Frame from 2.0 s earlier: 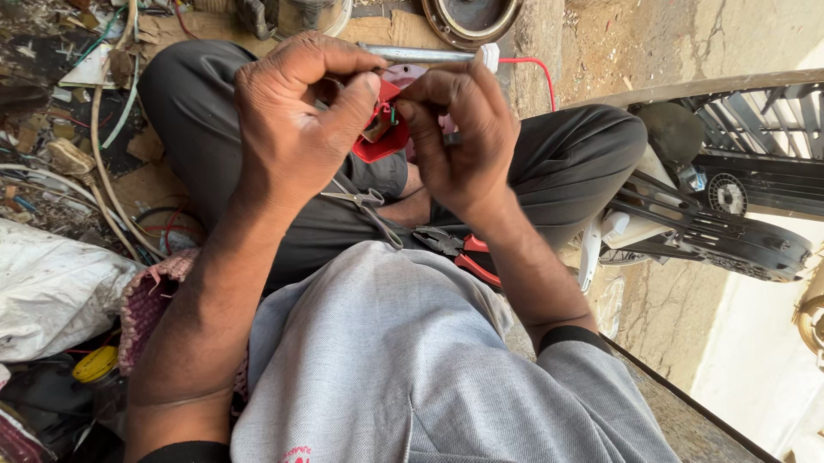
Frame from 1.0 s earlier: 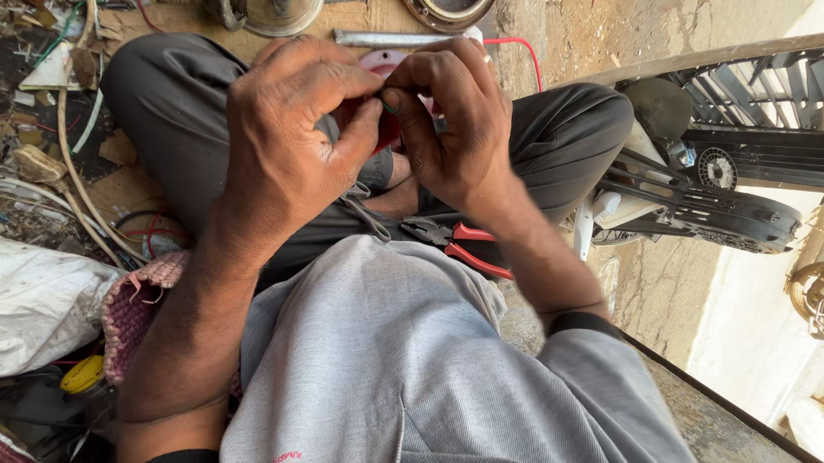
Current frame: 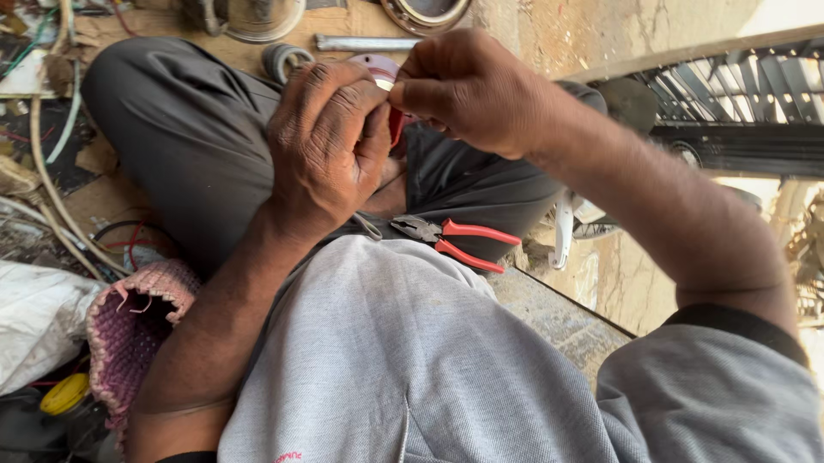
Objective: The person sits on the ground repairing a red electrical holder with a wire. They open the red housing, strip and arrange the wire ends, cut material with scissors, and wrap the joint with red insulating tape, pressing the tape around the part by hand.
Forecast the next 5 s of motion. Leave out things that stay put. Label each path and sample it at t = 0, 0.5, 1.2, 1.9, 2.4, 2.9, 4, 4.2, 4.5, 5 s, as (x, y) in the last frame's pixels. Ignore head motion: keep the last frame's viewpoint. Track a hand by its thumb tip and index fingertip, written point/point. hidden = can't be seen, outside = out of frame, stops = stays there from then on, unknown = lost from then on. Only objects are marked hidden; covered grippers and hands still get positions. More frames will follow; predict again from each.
red hexagonal holder with wire: (393, 123) (383, 111) (381, 114) (384, 117) (388, 113) (391, 115) (361, 114) (365, 115) (366, 118) (375, 121)
red-handled pliers: (440, 237) (440, 237) (440, 237) (440, 237) (440, 237) (440, 237) (440, 237) (440, 238) (457, 224) (491, 107)
left hand: (383, 101)/(377, 89) (381, 88)/(370, 77) (378, 90)/(366, 77) (386, 92)/(369, 79) (382, 92)/(371, 84) (388, 94)/(373, 86) (360, 85)/(350, 78) (370, 95)/(354, 87) (376, 106)/(360, 88) (377, 101)/(365, 89)
right hand: (394, 92)/(399, 104) (418, 97)/(397, 75) (398, 87)/(396, 69) (422, 86)/(405, 68) (418, 80)/(421, 79) (400, 81)/(405, 79) (480, 265)/(478, 230) (477, 268)/(476, 248) (483, 259)/(472, 246) (527, 128)/(523, 86)

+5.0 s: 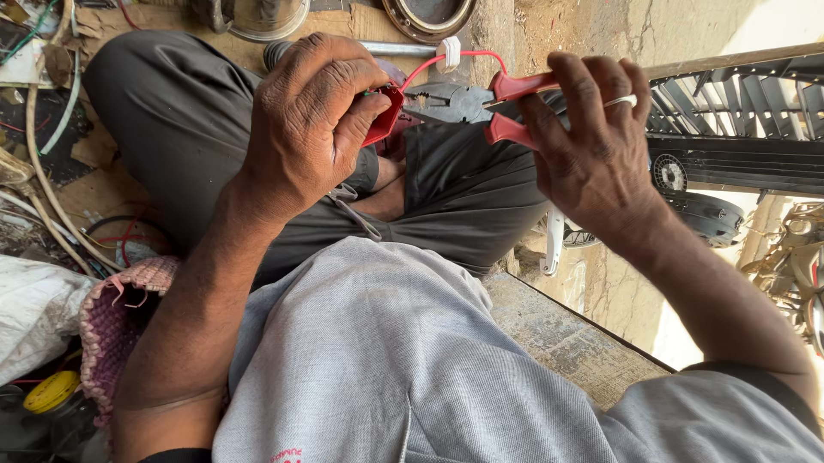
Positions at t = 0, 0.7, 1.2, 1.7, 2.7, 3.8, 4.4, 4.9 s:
red hexagonal holder with wire: (382, 114) (387, 118) (379, 106) (381, 106) (371, 108) (362, 114) (332, 124) (355, 114)
red-handled pliers: (489, 107) (493, 102) (506, 134) (493, 103) (463, 253) (451, 257) stops
left hand: (385, 96)/(375, 83) (395, 101)/(383, 89) (373, 82)/(369, 83) (383, 82)/(375, 79) (376, 88)/(379, 68) (337, 94)/(341, 72) (354, 148)/(288, 69) (370, 133)/(328, 44)
right hand: (523, 128)/(520, 87) (540, 138)/(550, 107) (522, 200)/(505, 181) (537, 136)/(537, 91) (476, 285)/(488, 276) (383, 83)/(398, 77) (370, 80)/(367, 63) (301, 79)/(300, 58)

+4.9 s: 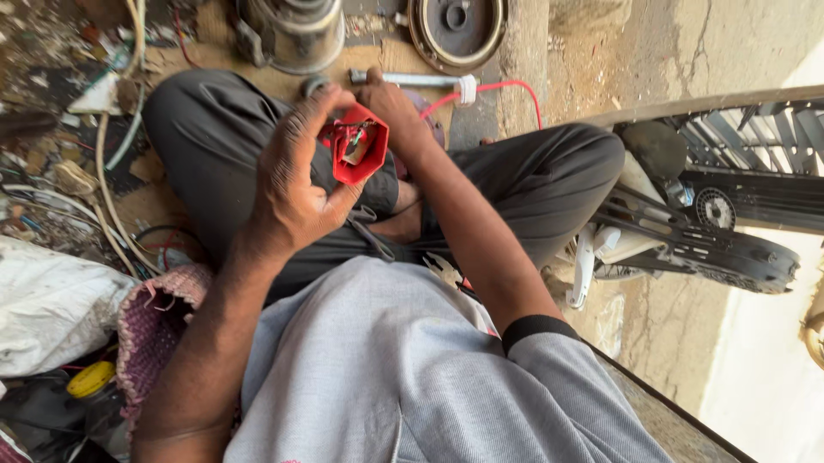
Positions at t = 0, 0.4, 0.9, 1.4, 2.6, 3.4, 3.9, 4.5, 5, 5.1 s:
red hexagonal holder with wire: (358, 145) (347, 141) (359, 135) (362, 120) (389, 141) (380, 112) (391, 127) (388, 127) (408, 152) (405, 152)
roll of red insulating tape: hidden (452, 84) (414, 173) (461, 122) (439, 89) (407, 93) (414, 89) (421, 93) (446, 105) (450, 110)
left hand: (374, 162)/(333, 87) (372, 164)/(330, 92) (379, 160)/(359, 92) (378, 150)/(367, 78) (399, 156)/(399, 91) (376, 123)/(374, 106) (387, 122)/(390, 117) (392, 122)/(385, 111) (406, 138)/(396, 131) (408, 137)/(399, 114)
right hand: (322, 110)/(323, 92) (454, 82)/(452, 89) (422, 143)/(412, 144) (474, 98)/(468, 92) (422, 120)/(432, 96) (390, 126)/(407, 101) (401, 116)/(416, 95) (407, 121)/(426, 97) (438, 131)/(443, 103) (440, 138)/(443, 110)

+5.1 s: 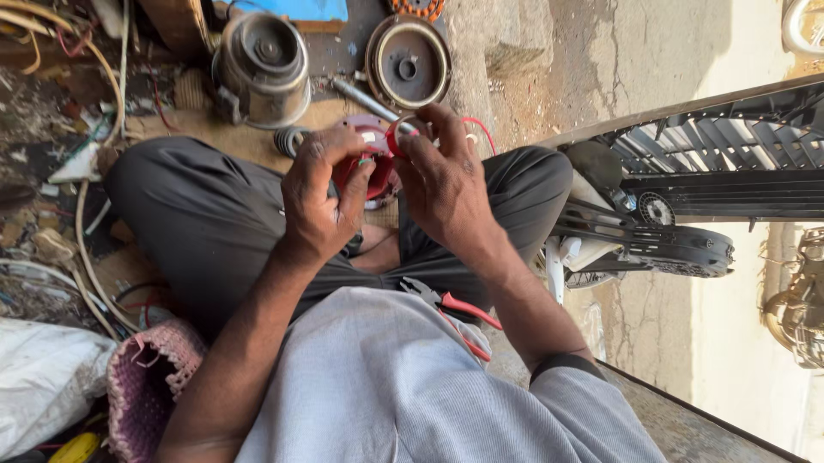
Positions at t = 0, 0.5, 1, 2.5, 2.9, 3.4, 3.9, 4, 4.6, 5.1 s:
red hexagonal holder with wire: (369, 177) (364, 172) (357, 169) (361, 191) (362, 190) (347, 170) (367, 186) (370, 188) (375, 191) (346, 236)
roll of red insulating tape: (406, 138) (401, 135) (403, 130) (389, 144) (395, 150) (391, 144) (397, 149) (397, 150) (383, 150) (370, 185)
left hand: (371, 164)/(360, 143) (372, 163)/(340, 111) (370, 159)/(336, 107) (341, 168)/(350, 157) (352, 174)/(355, 154) (373, 196)/(370, 168) (357, 175)/(351, 156) (368, 176)/(360, 160) (373, 180)/(363, 170) (350, 237)/(341, 222)
right hand: (401, 163)/(400, 138) (410, 175)/(394, 146) (409, 156)/(402, 134) (381, 167)/(373, 151) (380, 167)/(387, 145) (376, 160)/(374, 145) (383, 172)/(380, 150) (386, 171)/(383, 147) (402, 163)/(392, 154) (389, 206)/(389, 197)

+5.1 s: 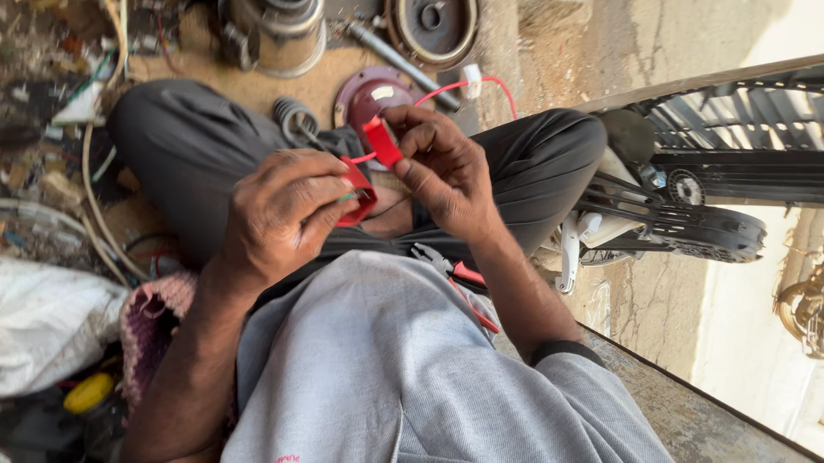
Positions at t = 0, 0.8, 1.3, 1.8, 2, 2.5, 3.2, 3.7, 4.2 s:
red hexagonal holder with wire: (354, 197) (380, 246) (380, 246) (380, 246) (380, 246) (380, 246) (395, 252) (404, 249) (407, 244)
roll of red insulating tape: (382, 143) (366, 216) hidden hidden hidden hidden (380, 133) stops
strip of red tape: hidden (290, 172) hidden hidden hidden (378, 161) (440, 155) (458, 162) (461, 161)
left hand: (358, 199)/(348, 181) (229, 124)/(222, 127) outside unknown
right hand: (401, 167)/(402, 157) (390, 272)/(391, 235) unknown

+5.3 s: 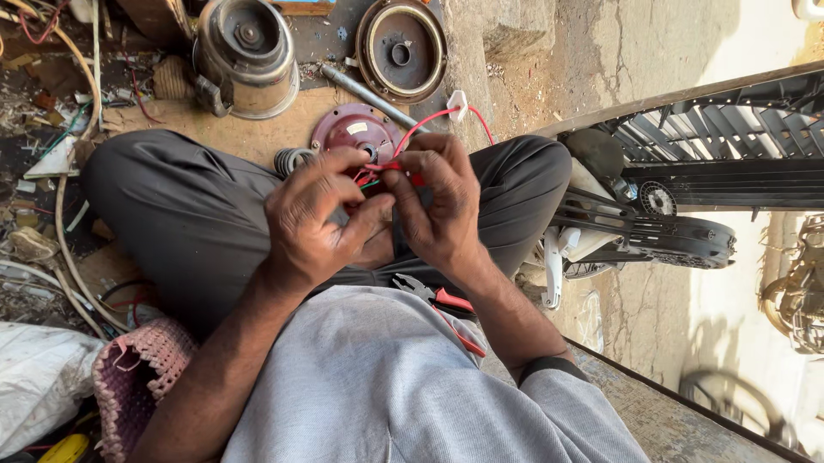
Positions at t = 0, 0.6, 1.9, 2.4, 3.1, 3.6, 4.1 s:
red hexagonal holder with wire: (384, 183) (386, 193) (383, 209) (388, 204) (382, 206) (376, 213) (373, 211)
strip of red tape: (412, 175) (411, 161) hidden hidden (396, 182) (398, 167) (381, 171)
left hand: (385, 194)/(361, 183) (382, 183)/(369, 149) (387, 188)/(386, 176) (391, 192)/(385, 169) (389, 200)/(370, 173) (391, 210)/(376, 180) (389, 210)/(358, 174)
right hand: (393, 170)/(399, 161) (407, 170)/(422, 162) (408, 199)/(390, 187) (416, 203)/(397, 190) (401, 169)/(397, 160) (420, 133)/(404, 141) (398, 202)/(383, 185)

